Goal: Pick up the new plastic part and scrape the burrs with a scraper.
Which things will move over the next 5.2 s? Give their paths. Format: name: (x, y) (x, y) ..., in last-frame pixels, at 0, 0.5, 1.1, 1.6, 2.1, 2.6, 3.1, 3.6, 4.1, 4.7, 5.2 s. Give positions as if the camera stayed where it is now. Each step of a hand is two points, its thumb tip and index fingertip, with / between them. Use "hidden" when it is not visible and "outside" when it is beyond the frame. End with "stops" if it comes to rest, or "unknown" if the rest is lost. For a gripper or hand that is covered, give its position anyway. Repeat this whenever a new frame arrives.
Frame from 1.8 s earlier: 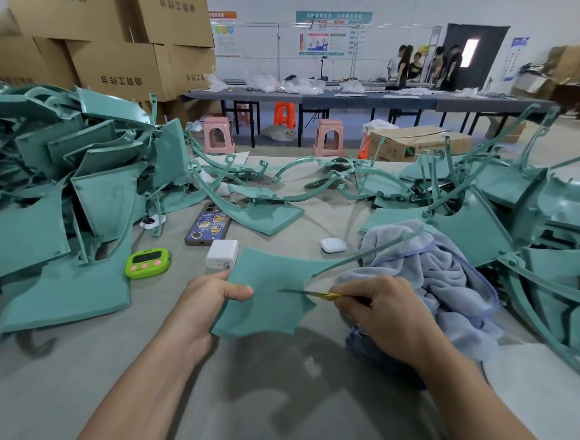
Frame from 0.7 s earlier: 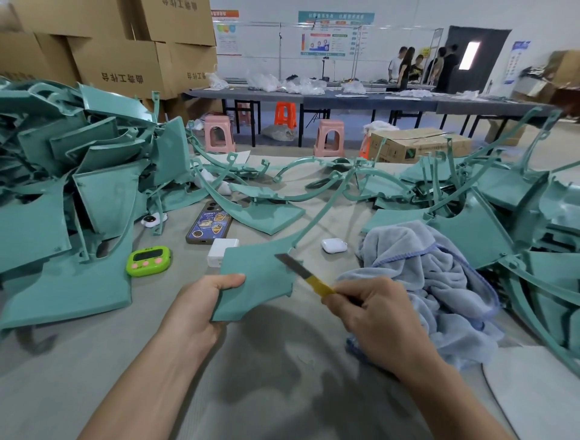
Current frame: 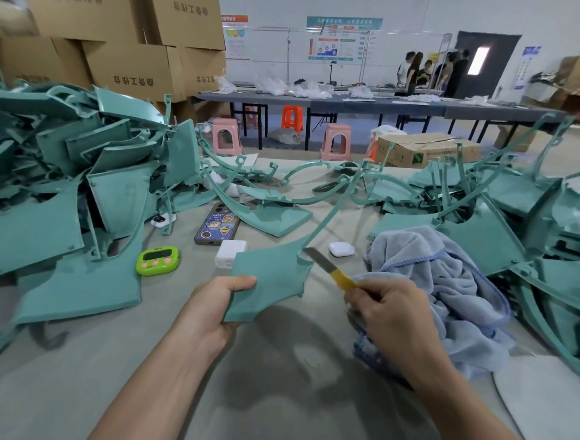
teal plastic part with curved arm: (267, 277) (272, 270) (266, 273) (276, 269) (268, 268) (272, 269) (302, 280) (320, 319) (261, 264) (269, 265) (260, 263)
yellow-handled scraper: (335, 272) (285, 302) (310, 287) (305, 292) (323, 279) (297, 294) (333, 267) (355, 261) (277, 310) (324, 270) (347, 262)
left hand: (255, 286)/(259, 278) (247, 272)/(246, 276) (248, 273)/(244, 285) (254, 270)/(250, 282) (244, 269)/(248, 276) (248, 270)/(253, 272) (299, 287)/(296, 286) (291, 296)/(299, 295) (237, 269)/(235, 280) (249, 274)/(244, 280) (238, 266)/(233, 275)
right hand: (350, 291)/(356, 308) (299, 324)/(308, 333) (317, 309)/(324, 326) (314, 309)/(330, 326) (332, 303)/(340, 320) (317, 311)/(327, 332) (324, 290)/(314, 294) (347, 290)/(341, 297) (295, 333)/(310, 349) (331, 290)/(337, 313) (348, 286)/(349, 311)

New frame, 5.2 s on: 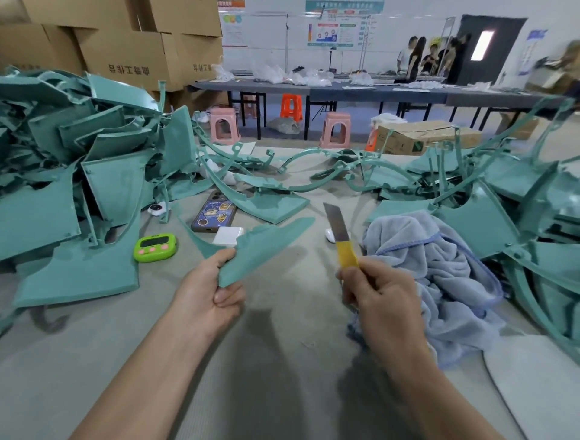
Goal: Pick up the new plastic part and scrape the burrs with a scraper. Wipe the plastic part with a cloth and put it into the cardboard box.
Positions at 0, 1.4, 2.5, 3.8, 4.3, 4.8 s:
teal plastic part with curved arm: (258, 247) (286, 257) (289, 257) (320, 247) (294, 256) (280, 256)
yellow-handled scraper: (343, 242) (323, 299) stops
blue-grey cloth: (430, 277) (430, 277) (407, 279) (403, 278) (399, 281) (400, 293)
left hand: (237, 251)/(232, 259) (284, 276)/(288, 251) (301, 310)/(318, 274) (294, 277)/(271, 223) (297, 283)/(304, 249) (289, 306)/(312, 254)
right hand: (345, 267)/(346, 291) (358, 288)/(365, 264) (315, 206)/(314, 218) (374, 243)/(378, 243) (360, 235)/(367, 252) (312, 285)/(303, 241)

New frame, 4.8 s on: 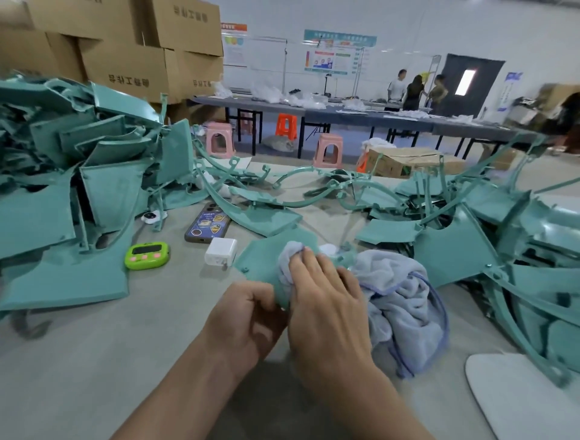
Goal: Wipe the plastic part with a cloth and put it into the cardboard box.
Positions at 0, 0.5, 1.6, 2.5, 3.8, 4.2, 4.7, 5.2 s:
teal plastic part with curved arm: (272, 261) (273, 264) (253, 258) (348, 269) hidden hidden hidden hidden
blue-grey cloth: (385, 304) (388, 293) (355, 285) (391, 302) stops
left hand: (279, 310)/(303, 260) (234, 244)/(269, 245) (214, 236)/(242, 228) (319, 268)/(316, 222) unknown
right hand: (302, 291)/(294, 248) (333, 298)/(325, 260) (365, 251)/(375, 245) (360, 273)/(355, 266) unknown

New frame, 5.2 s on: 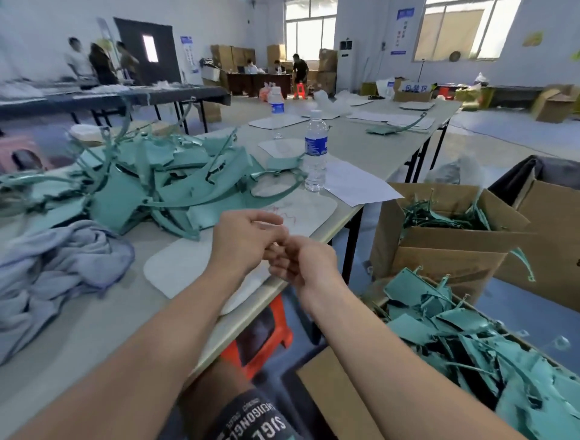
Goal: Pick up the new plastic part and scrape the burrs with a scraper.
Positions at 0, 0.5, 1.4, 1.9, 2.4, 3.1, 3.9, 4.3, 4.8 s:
blue-grey cloth: (54, 277) (54, 277) (44, 278) (42, 271) (34, 281) (39, 232) outside stops
teal plastic part with curved arm: (118, 200) (118, 200) (105, 183) (77, 162) outside outside outside outside outside
left hand: (285, 234)/(283, 229) (53, 240)/(64, 253) outside (40, 265)/(41, 277) outside outside outside outside outside
right hand: (283, 250)/(274, 245) (150, 238)/(143, 233) (119, 168)/(112, 175) (90, 147)/(78, 141) (23, 194)/(7, 193) (96, 197)/(70, 166) outside (15, 308)/(22, 306) outside

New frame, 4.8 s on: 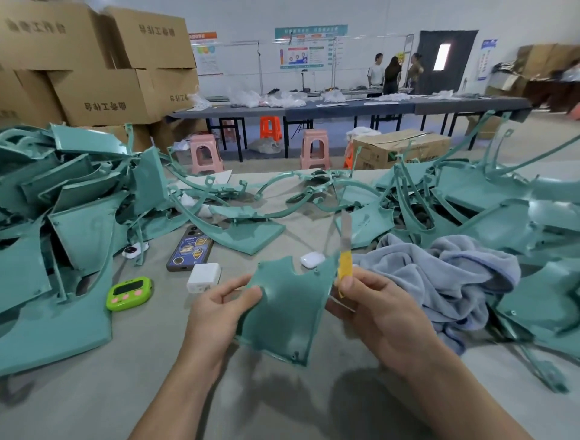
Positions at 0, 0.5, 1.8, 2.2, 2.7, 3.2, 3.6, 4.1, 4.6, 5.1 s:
yellow-handled scraper: (345, 254) (349, 249) (383, 251) (307, 281) (394, 262) (299, 282) (399, 246) (336, 268) (371, 250) (316, 277)
teal plastic part with curved arm: (288, 307) (295, 312) (279, 281) (274, 285) (261, 278) (271, 287) (268, 278) (261, 314) (248, 320) (261, 314)
left hand: (266, 293)/(255, 280) (279, 310)/(275, 281) (265, 301)/(276, 271) (264, 298)/(277, 269) (253, 291)/(259, 270) (266, 296)/(278, 276) (259, 291)/(255, 301) (251, 309)/(259, 298) (239, 315)/(240, 311) (247, 296)/(257, 300)
right hand: (336, 283)/(327, 283) (341, 276)/(333, 276) (389, 261)/(386, 285) (321, 299)/(325, 311) (395, 265)/(401, 290) (312, 303)/(312, 312) (398, 258)/(390, 279) (353, 276)/(350, 288) (389, 262)/(384, 275) (333, 290)/(341, 302)

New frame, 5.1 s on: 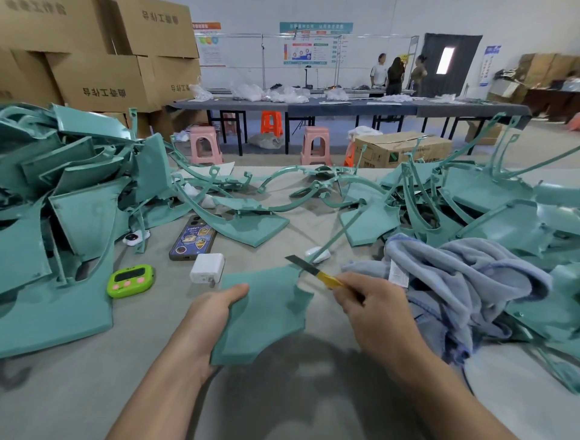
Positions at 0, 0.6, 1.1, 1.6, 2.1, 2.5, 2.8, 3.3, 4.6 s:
yellow-handled scraper: (320, 275) (315, 297) (326, 287) (306, 290) (300, 296) (309, 281) (317, 274) (326, 286) (352, 292)
teal plastic part with curved arm: (263, 310) (258, 311) (251, 301) (247, 297) (255, 293) (254, 292) (256, 291) (298, 302) (268, 277)
left hand: (249, 292)/(259, 297) (245, 292)/(254, 296) (237, 287)/(243, 292) (233, 285)/(241, 286) (243, 290)/(249, 292) (242, 289)/(247, 291) (239, 285)/(245, 284) (255, 282)/(270, 275) (226, 272)/(224, 264)
right hand: (336, 288)/(344, 300) (333, 306)/(325, 313) (344, 297)/(336, 306) (325, 301)/(325, 314) (315, 305)/(316, 321) (321, 300)/(325, 316) (325, 294)/(323, 311) (333, 301)/(325, 308) (360, 308)/(360, 320)

